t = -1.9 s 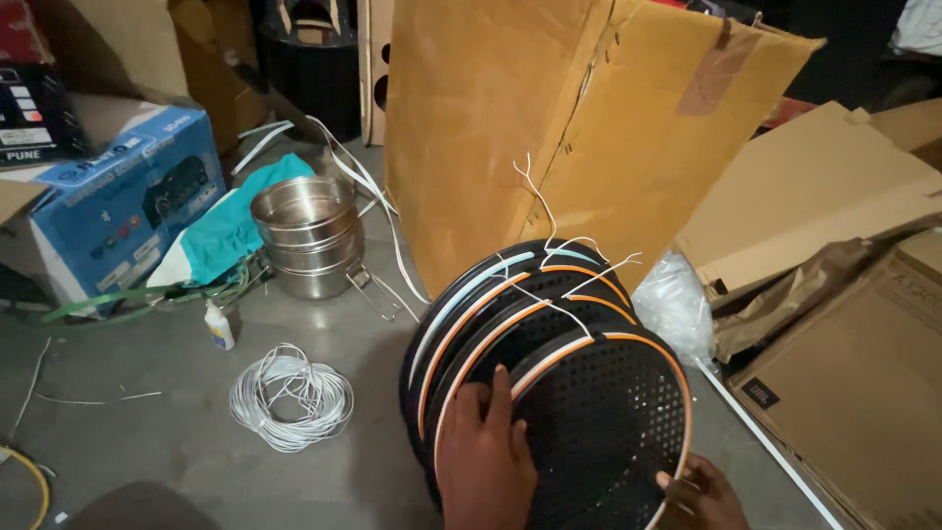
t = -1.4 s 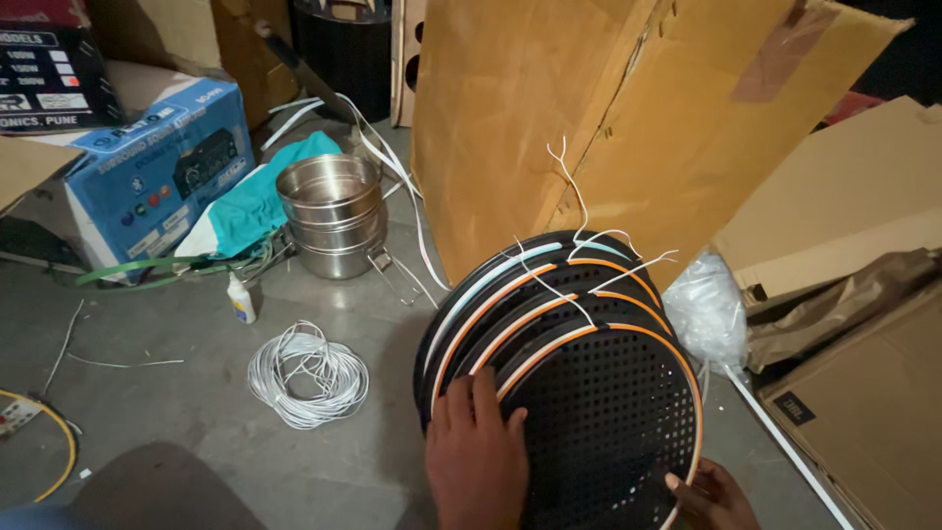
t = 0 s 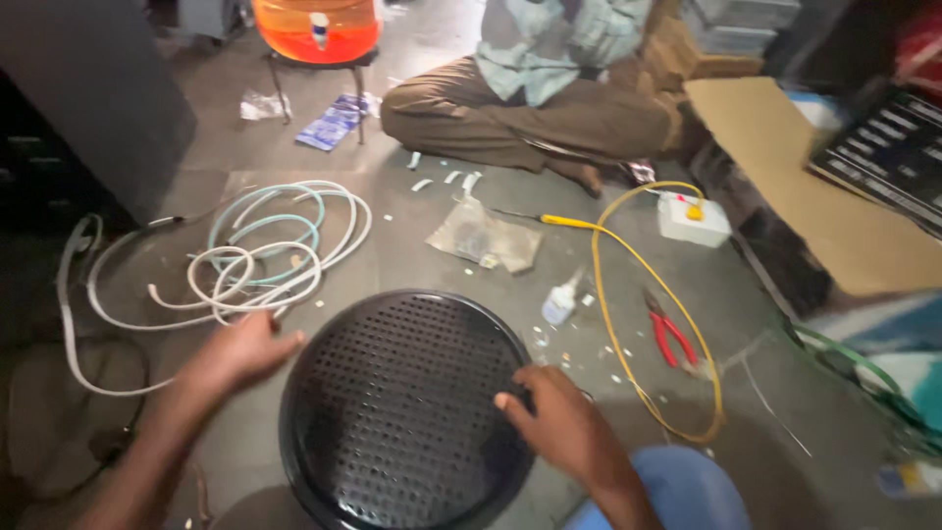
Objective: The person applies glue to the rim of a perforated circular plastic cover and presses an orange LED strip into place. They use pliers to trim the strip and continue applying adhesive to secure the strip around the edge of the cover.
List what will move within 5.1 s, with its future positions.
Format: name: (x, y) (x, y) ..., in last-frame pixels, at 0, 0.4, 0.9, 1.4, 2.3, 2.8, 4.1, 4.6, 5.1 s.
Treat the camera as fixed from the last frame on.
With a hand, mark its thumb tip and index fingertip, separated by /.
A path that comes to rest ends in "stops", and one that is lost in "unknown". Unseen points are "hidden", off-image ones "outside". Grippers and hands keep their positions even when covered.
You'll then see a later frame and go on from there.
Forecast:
orange and white LED strip: (243, 283) (243, 283) (243, 283) (243, 283) (203, 237) (180, 276) (424, 422) (443, 402) (399, 447)
left hand: (311, 337)/(275, 323) (359, 363)/(310, 345) (363, 389)/(300, 375) (278, 339)/(251, 313) (150, 150)/(156, 150) (32, 28)/(71, 47) (185, 206)/(213, 227) (301, 247)/(311, 250) (351, 289)/(355, 284)
right hand: (506, 400)/(522, 373) (511, 376)/(547, 377) (498, 368)/(538, 366) (486, 363)/(505, 333) (486, 369)/(505, 334) (461, 363)/(479, 320) (371, 490)/(387, 476) (370, 468)/(380, 445) (437, 409)/(450, 380)

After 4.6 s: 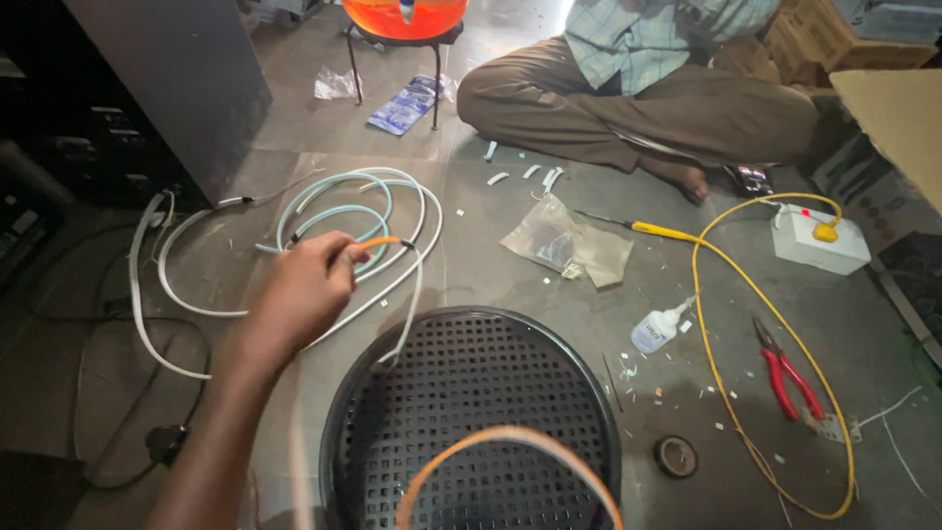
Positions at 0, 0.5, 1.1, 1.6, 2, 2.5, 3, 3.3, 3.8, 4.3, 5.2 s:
orange and white LED strip: (500, 436) (447, 479) (335, 471) (330, 470) (429, 299) (426, 303) (428, 305) (437, 301) (443, 302) (446, 304) (446, 297)
left hand: (351, 254)/(362, 255) (403, 296)/(407, 290) (410, 297)/(407, 303) (409, 296)/(404, 296) (414, 301)/(416, 299) (412, 305)/(408, 300) (411, 306)/(424, 296) (426, 300)/(426, 294) (429, 307)/(438, 296) (430, 306)/(440, 294) (432, 296)/(436, 293)
right hand: (415, 499)/(426, 472) (493, 442)/(507, 408) (638, 468)/(654, 466) (594, 465)/(626, 446) (456, 332)/(473, 312) (442, 330)/(459, 311) (487, 307)/(480, 294) (456, 309)/(459, 290) (455, 311)/(452, 299) (473, 319)/(458, 303) (467, 308)/(463, 295)

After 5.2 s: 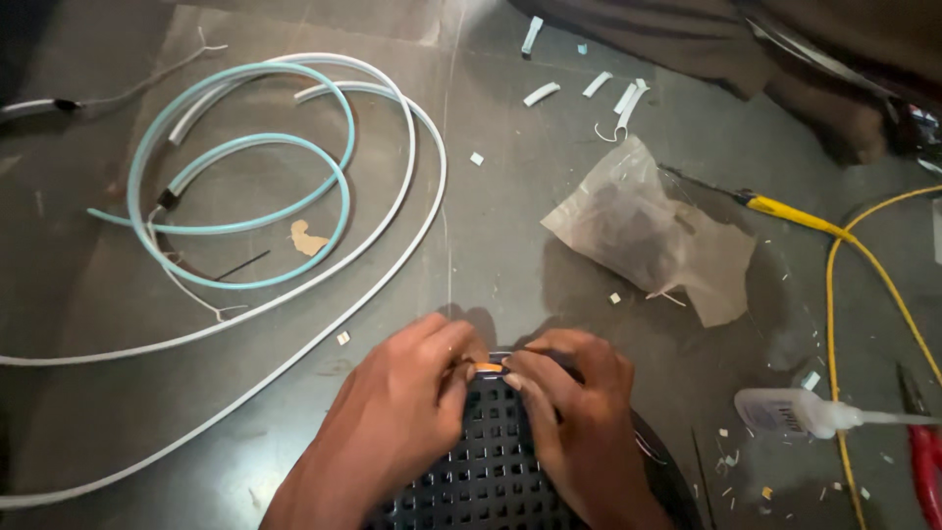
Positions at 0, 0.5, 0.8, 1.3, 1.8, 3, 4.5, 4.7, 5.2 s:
orange and white LED strip: (487, 368) (472, 369) (476, 383) (443, 382) (459, 385) (449, 394) stops
small white glue bottle with long nozzle: (790, 412) (790, 412) (790, 412) (790, 412) (790, 412) (794, 403) (798, 415) (796, 412) (824, 409)
left hand: (463, 371)/(470, 363) (452, 371)/(455, 356) (439, 384)/(453, 368) (417, 399)/(460, 365) (439, 396)/(452, 376) (436, 403)/(458, 381) (423, 400)/(458, 380) (423, 397)/(456, 375) (431, 393)/(459, 373)
right hand: (521, 384)/(514, 357) (526, 396)/(514, 367) (559, 414)/(544, 388) outside (789, 441)/(826, 458) (781, 412)/(780, 390) (776, 417)/(774, 387) (777, 416)/(775, 387) (800, 398)/(802, 380)

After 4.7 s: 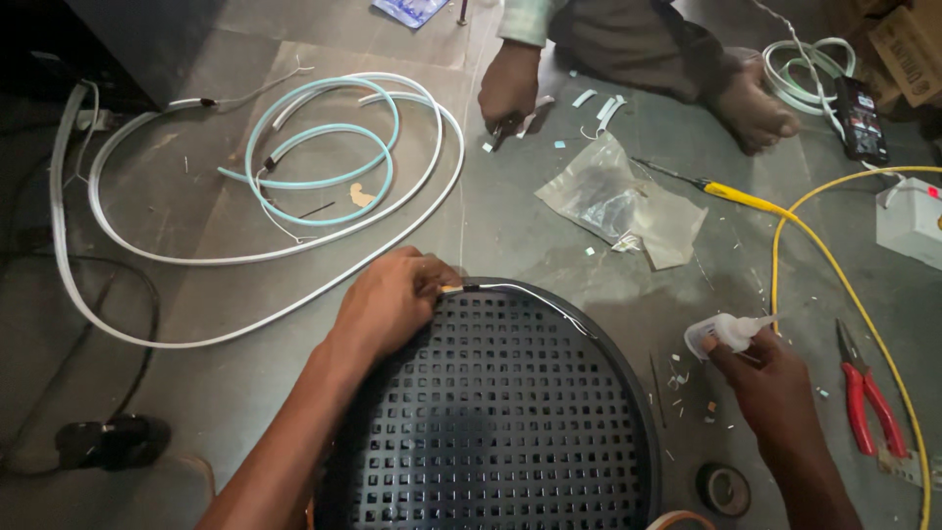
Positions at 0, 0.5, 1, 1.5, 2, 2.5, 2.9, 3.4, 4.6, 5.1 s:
small white glue bottle with long nozzle: (721, 334) (732, 320) (655, 242) (644, 252) (597, 260) (560, 274) (561, 274) (564, 271) (561, 274) (552, 278)
right hand: (711, 343)/(715, 328) (720, 318)/(728, 312) (656, 238)/(656, 237) (637, 255)/(642, 230) (592, 282)/(600, 247) (580, 295)/(566, 257) (576, 295)/(567, 257) (576, 293)/(572, 253) (575, 294)/(566, 260) (568, 300)/(553, 262)

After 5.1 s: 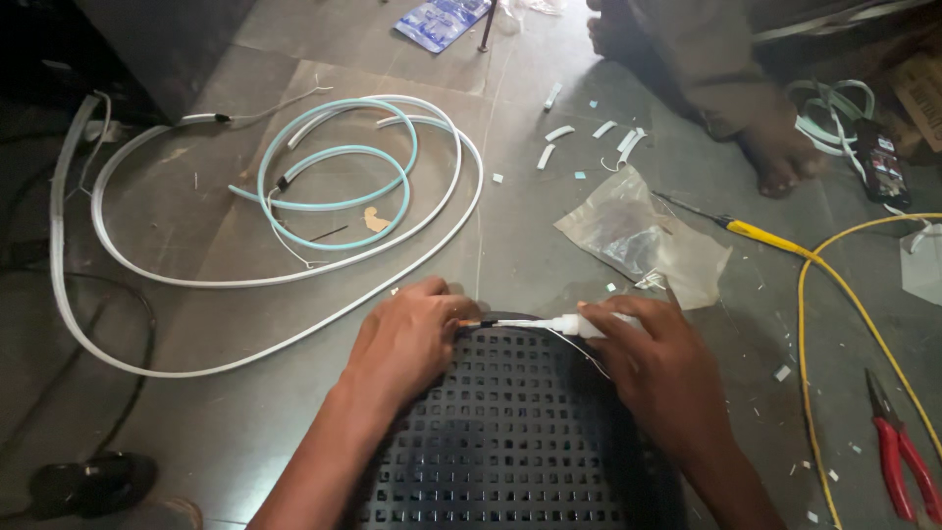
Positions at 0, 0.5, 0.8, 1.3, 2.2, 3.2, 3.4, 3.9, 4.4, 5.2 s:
orange and white LED strip: (468, 324) (467, 323) (468, 323) (470, 323) (473, 325) (468, 328) (467, 327) (465, 325) (466, 328) (445, 335)
small white glue bottle with long nozzle: (589, 325) (588, 322) (589, 322) (648, 314) (753, 368) (767, 373) stops
left hand: (458, 322)/(481, 310) (455, 328)/(481, 312) (455, 326)/(481, 310) (456, 322)/(481, 311) (452, 328)/(484, 310) (448, 333)/(480, 318) (450, 333)/(481, 316) (446, 327)/(478, 314) (447, 333)/(473, 314) (403, 341)/(413, 326)
right hand: (601, 347)/(588, 306) (605, 350)/(581, 307) (610, 347)/(582, 307) (640, 332)/(649, 292) (742, 372)/(789, 366) (617, 374)/(622, 349) (531, 334)/(525, 317) (495, 322)/(488, 312) (506, 321)/(496, 317) (519, 334)/(486, 317)

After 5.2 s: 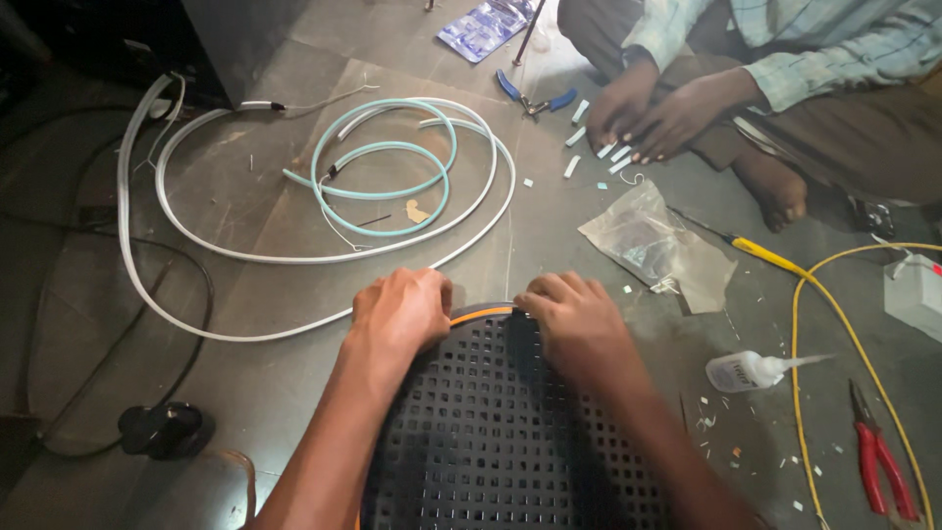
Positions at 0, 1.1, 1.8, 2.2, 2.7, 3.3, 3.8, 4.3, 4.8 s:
orange and white LED strip: (474, 314) outside outside outside outside outside outside outside outside
left hand: (434, 318)/(442, 305) (388, 393)/(380, 407) (383, 406)/(372, 414) (381, 425)/(368, 433) (373, 445)/(365, 449) (366, 465)/(362, 468) (368, 473)/(359, 479) (366, 459)/(366, 456) (381, 454)/(372, 462)
right hand: (543, 316)/(515, 299) outside outside outside outside outside outside (788, 487)/(786, 454) (753, 407)/(750, 382)

